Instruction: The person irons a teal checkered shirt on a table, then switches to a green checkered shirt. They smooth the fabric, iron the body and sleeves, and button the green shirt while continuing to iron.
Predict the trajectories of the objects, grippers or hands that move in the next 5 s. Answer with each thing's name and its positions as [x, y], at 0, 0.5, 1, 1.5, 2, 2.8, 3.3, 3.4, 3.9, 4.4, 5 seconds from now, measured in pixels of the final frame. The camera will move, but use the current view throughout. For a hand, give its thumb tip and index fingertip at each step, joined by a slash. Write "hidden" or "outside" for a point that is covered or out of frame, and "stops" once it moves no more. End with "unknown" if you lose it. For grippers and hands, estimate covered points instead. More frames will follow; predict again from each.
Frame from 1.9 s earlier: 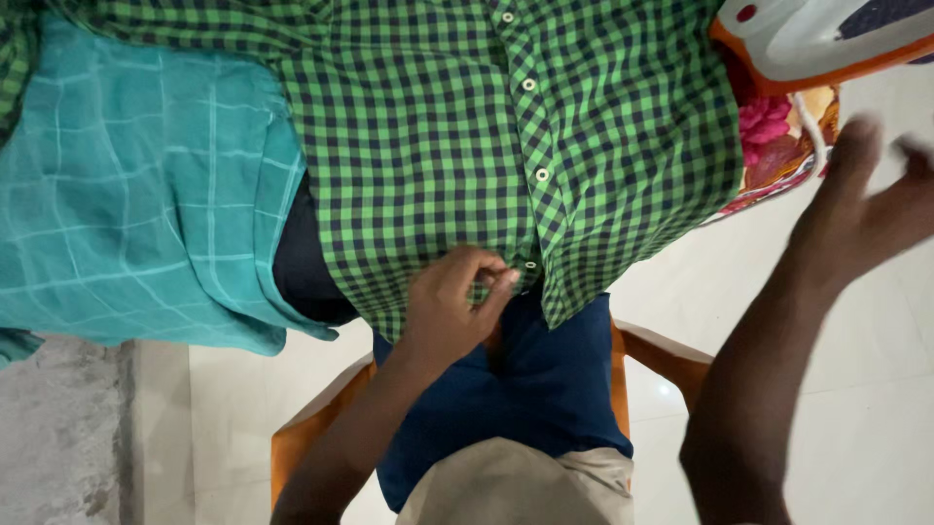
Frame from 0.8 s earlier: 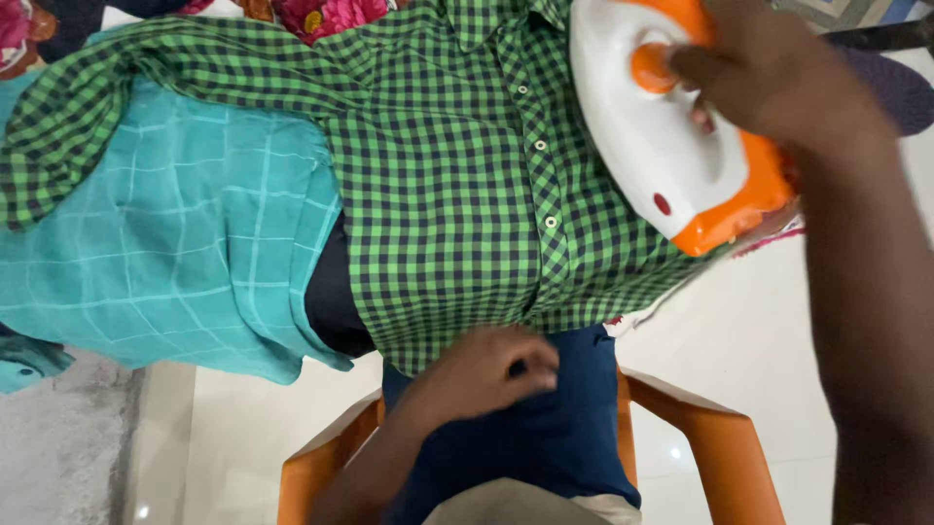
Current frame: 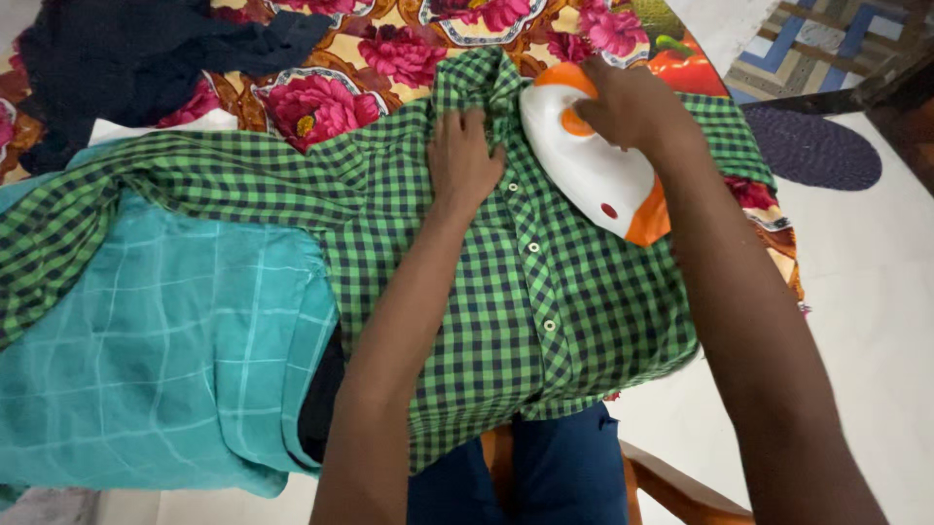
orange and white iron: [598, 157] [595, 163] [600, 176] [608, 138] [614, 181] [613, 156] [617, 151] [617, 151] [619, 148] [611, 148] [611, 151]
left hand: [500, 146]/[479, 106] [487, 145]/[485, 95] [484, 145]/[496, 135] [489, 145]/[485, 114] [449, 140]/[444, 121] [153, 179]/[88, 149] [13, 279]/outside outside [28, 211]/outside [438, 171]/[432, 137] [423, 168]/[418, 130]
right hand: [579, 108]/[589, 67] [580, 114]/[593, 87] [582, 129]/[596, 87] [590, 85]/[616, 28] [592, 127]/[612, 75] [595, 115]/[627, 68] [601, 112]/[637, 60] [606, 112]/[638, 60] [606, 114]/[639, 57] [598, 110]/[627, 60] [600, 108]/[625, 61]

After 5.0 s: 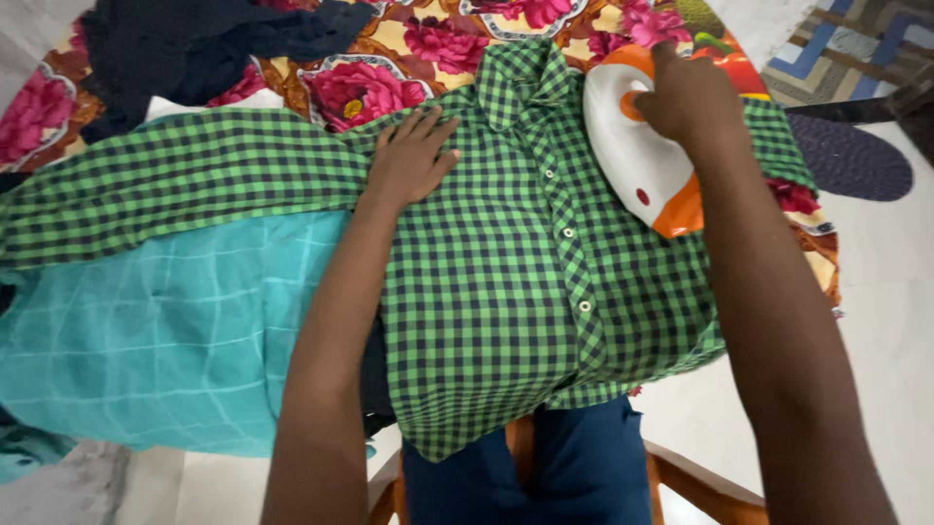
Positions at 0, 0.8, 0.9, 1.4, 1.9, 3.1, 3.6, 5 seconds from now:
orange and white iron: [645, 146] [488, 211] [486, 239] [609, 486] [624, 230] [614, 182] [623, 167] [672, 173]
left hand: [456, 156]/[453, 119] [411, 124]/[418, 90] [411, 125]/[417, 95] [443, 148]/[432, 110] [444, 162]/[430, 115] [539, 153]/[533, 111] [539, 162]/[524, 121] [277, 210]/[317, 275]
right hand: [636, 104]/[664, 57] [455, 164]/[474, 120] [455, 188]/[466, 138] [590, 454]/[571, 360] [596, 172]/[625, 117] [608, 137]/[611, 75] [620, 121]/[621, 65] [763, 193]/[718, 255]

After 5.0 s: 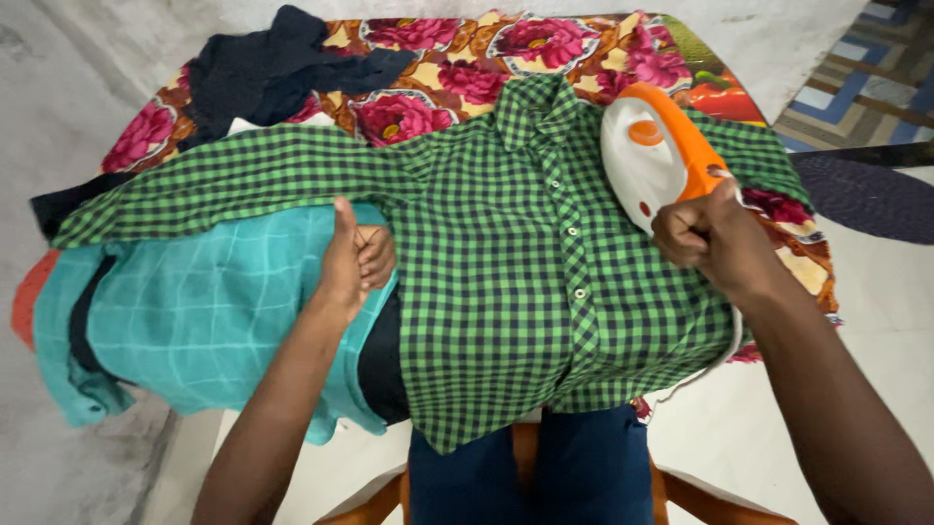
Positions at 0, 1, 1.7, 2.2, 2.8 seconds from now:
left hand: [332, 203]/[360, 260] [333, 234]/[358, 291] [340, 237]/[361, 295] [330, 242]/[354, 300] [326, 242]/[353, 300]
right hand: [738, 182]/[709, 244] [778, 222]/[740, 285] [771, 228]/[735, 291] [756, 227]/[724, 293] [758, 227]/[725, 293]

